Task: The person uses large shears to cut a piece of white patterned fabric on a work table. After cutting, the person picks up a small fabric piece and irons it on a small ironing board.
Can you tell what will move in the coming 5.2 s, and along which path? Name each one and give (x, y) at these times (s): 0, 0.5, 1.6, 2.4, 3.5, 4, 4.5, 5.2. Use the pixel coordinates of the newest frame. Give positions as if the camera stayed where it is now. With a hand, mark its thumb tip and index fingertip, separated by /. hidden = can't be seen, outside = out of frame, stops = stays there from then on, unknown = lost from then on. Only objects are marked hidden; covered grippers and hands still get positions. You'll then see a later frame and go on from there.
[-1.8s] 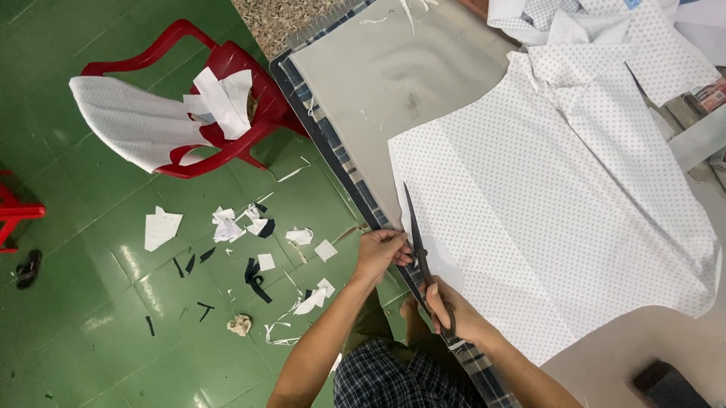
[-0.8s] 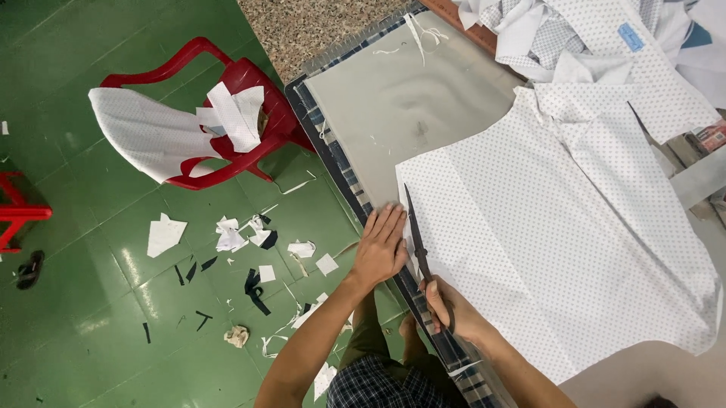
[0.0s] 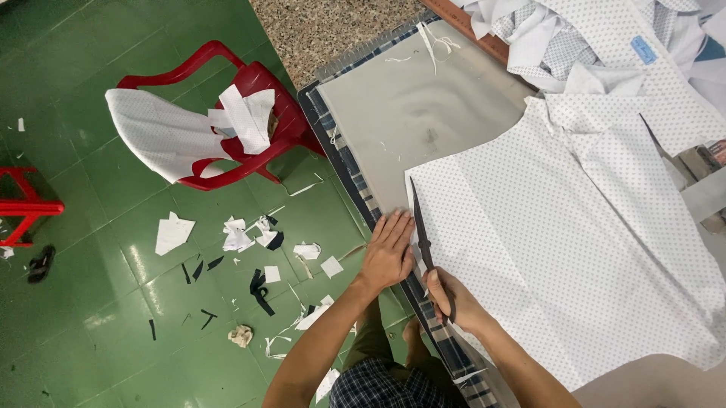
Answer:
large black shears: (425, 246) (424, 237) (493, 277) (426, 261) (426, 246) (469, 272) (534, 363) outside
thin white fabric strip: (408, 198) (408, 192) (343, 174) stops
left hand: (412, 246)/(415, 220) (411, 247)/(416, 219) (296, 161)/(259, 146) (392, 184)/(379, 159) (390, 183)/(379, 157) (386, 183)/(377, 158) (429, 324)/(428, 284) (438, 345)/(444, 342)
right hand: (429, 272)/(421, 288) (427, 259)/(417, 273) (489, 310)/(477, 307) (436, 288)/(418, 300) (435, 270)/(421, 285) (479, 313)/(458, 306) (533, 405)/(510, 399) outside

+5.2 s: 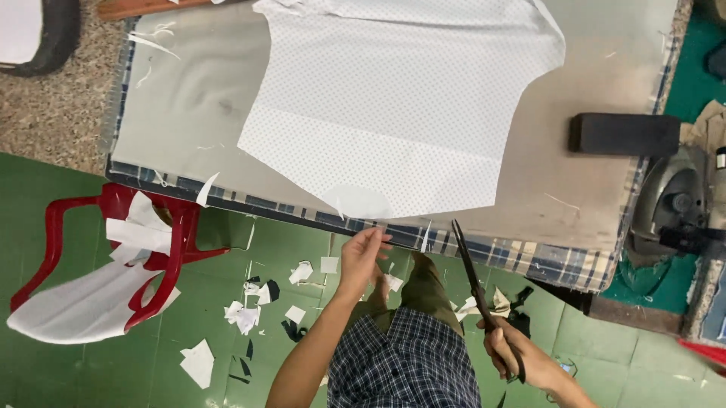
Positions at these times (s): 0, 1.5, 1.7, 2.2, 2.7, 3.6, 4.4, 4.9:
large black shears: (478, 295) (398, 255) (399, 254) (403, 255) (410, 254) (444, 222) (417, 197) (419, 191)
large white patterned shirt fabric: (397, 96) (392, 118) (392, 117) (392, 120) (393, 119) (401, 87) (386, 74) (386, 72)
left hand: (380, 235)/(386, 229) (382, 218)/(384, 223) (382, 219)/(385, 224) (382, 218)/(385, 224) (382, 218)/(384, 223) (380, 214)/(384, 219) (378, 210)/(382, 213) (379, 210)/(382, 213)
right hand: (494, 331)/(470, 327) (406, 287)/(390, 289) (405, 287)/(390, 290) (411, 285)/(397, 295) (421, 280)/(413, 294) (455, 244)/(477, 257) (442, 206)/(441, 207) (443, 202)/(452, 204)

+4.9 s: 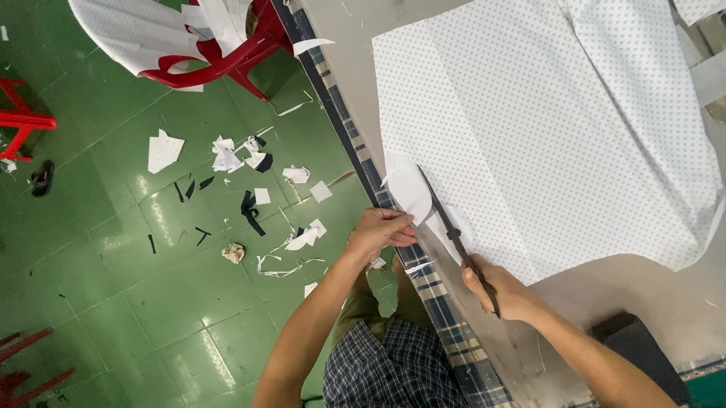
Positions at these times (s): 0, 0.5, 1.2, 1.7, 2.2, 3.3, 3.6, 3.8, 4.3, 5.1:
large black shears: (455, 237) (472, 258) (561, 159) (385, 278) (280, 173) (303, 146) (302, 144) (304, 142) (308, 144) (323, 128)
large white patterned shirt fabric: (550, 130) (544, 132) (532, 135) (508, 145) (511, 136) (518, 124) stops
rounded white fabric offcut: (408, 190) (406, 191) (393, 188) stops
left hand: (414, 219)/(412, 221) (407, 214)/(410, 224) (453, 192)/(489, 172) (259, 219)/(269, 219) (369, 124)/(402, 136) (381, 130)/(405, 154) (381, 130)/(405, 154) (380, 130)/(405, 154) (380, 129)/(406, 155) (381, 129)/(418, 149)
right hand: (465, 267)/(464, 271) (488, 298)/(492, 309) (564, 172)/(502, 161) (367, 282)/(368, 247) (245, 161)/(245, 141) (264, 130)/(272, 132) (264, 129)/(267, 126) (264, 124)/(259, 122) (270, 127)/(272, 126) (293, 104)/(287, 100)

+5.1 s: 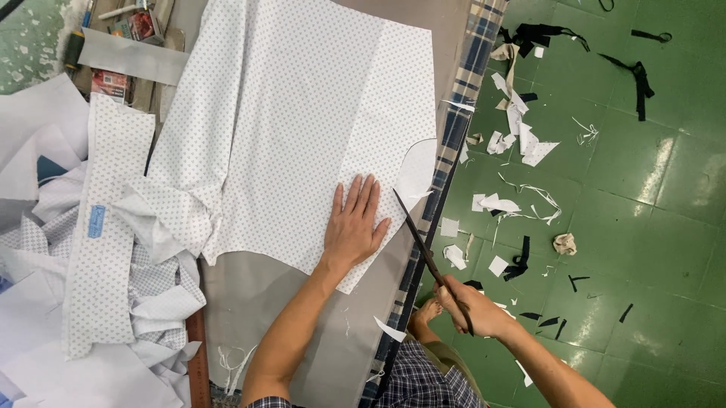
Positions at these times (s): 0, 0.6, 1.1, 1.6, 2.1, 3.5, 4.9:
large black shears: (429, 258) (406, 263) (394, 262) (390, 253) (384, 250) outside outside
large white patterned shirt fabric: (301, 136) (299, 135) (303, 133) (305, 146) (300, 151) (314, 123) (402, 324)
left hand: (391, 219)/(378, 182) (386, 219)/(375, 182) (382, 218)/(374, 181) (384, 216)/(375, 182) (382, 217)/(373, 181) (405, 183)/(384, 171) outside
right hand: (438, 292)/(435, 300) (401, 297)/(401, 306) (385, 293)/(382, 308) (382, 281)/(372, 298) (372, 281)/(363, 297) (426, 20)/outside (340, 247)/(325, 265)

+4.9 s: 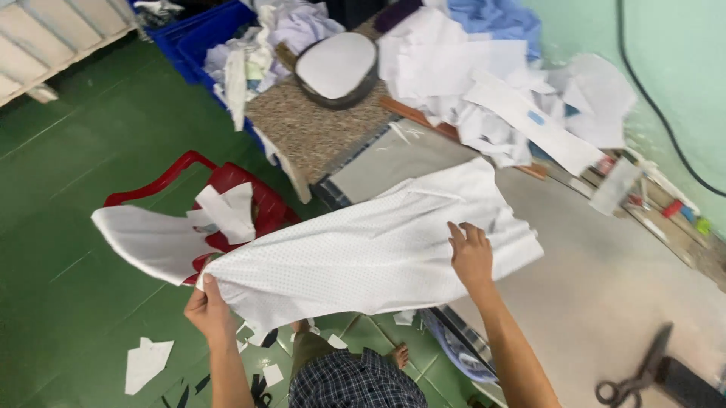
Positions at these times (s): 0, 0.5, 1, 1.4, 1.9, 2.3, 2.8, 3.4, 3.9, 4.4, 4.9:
large black shears: (640, 375) (640, 375) (640, 375) (640, 375) (640, 375) (640, 375) (640, 375) (640, 375) (640, 375) (630, 348) (618, 288)
large white patterned shirt fabric: (380, 249) (188, 240) (168, 251) (191, 276) (176, 255) (169, 237) stops
oval white-topped ironing pad: (337, 68) (337, 68) (337, 68) (337, 68) (337, 68) (337, 68) (330, 62) (299, 115) (481, 277) (536, 321) (536, 321)
left hand: (208, 276)/(212, 308) outside outside outside (207, 219)/(197, 211) (285, 128)/(283, 121) (316, 32)/(296, 59) (256, 122)/(257, 116) (466, 230)/(451, 224) (463, 264)/(457, 254) (492, 230)/(482, 206)
right hand: (453, 238)/(450, 222) (282, 148)/(283, 145) (225, 178)/(227, 182) (185, 160)/(185, 159) (244, 164)/(250, 152) (370, 122)/(377, 120) (350, 73)/(367, 79) (263, 234)/(256, 221) (564, 345)/(575, 340) (620, 358)/(633, 355) (596, 267)/(611, 257)

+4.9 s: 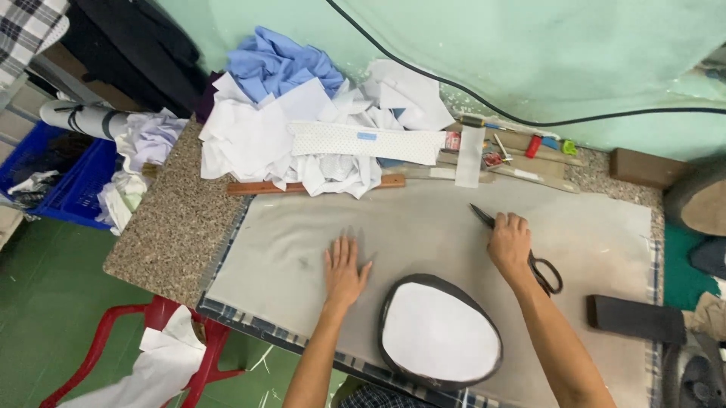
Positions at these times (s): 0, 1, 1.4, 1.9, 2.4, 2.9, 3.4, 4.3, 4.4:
white patterned collar piece: (368, 143) (421, 307) (388, 288) (395, 291) (392, 301) (365, 283) (369, 286) (373, 278) (373, 278)
metal steam iron: (694, 380) (694, 380) (714, 383) (703, 386) (677, 372) (474, 316) (435, 294) stops
left hand: (370, 261)/(354, 241) (349, 254)/(373, 243) (346, 307)/(311, 300) (472, 344)/(451, 315) outside (428, 326)/(397, 300) (414, 341)/(388, 313) (496, 237)/(479, 235) (486, 243)/(479, 244)
right hand: (494, 234)/(501, 218) (437, 300)/(425, 299) (679, 380)/outside (725, 367)/outside (697, 374)/(701, 343) (457, 317)/(472, 298) (418, 287)/(436, 274) (419, 276)/(426, 275) (423, 278)/(431, 278)

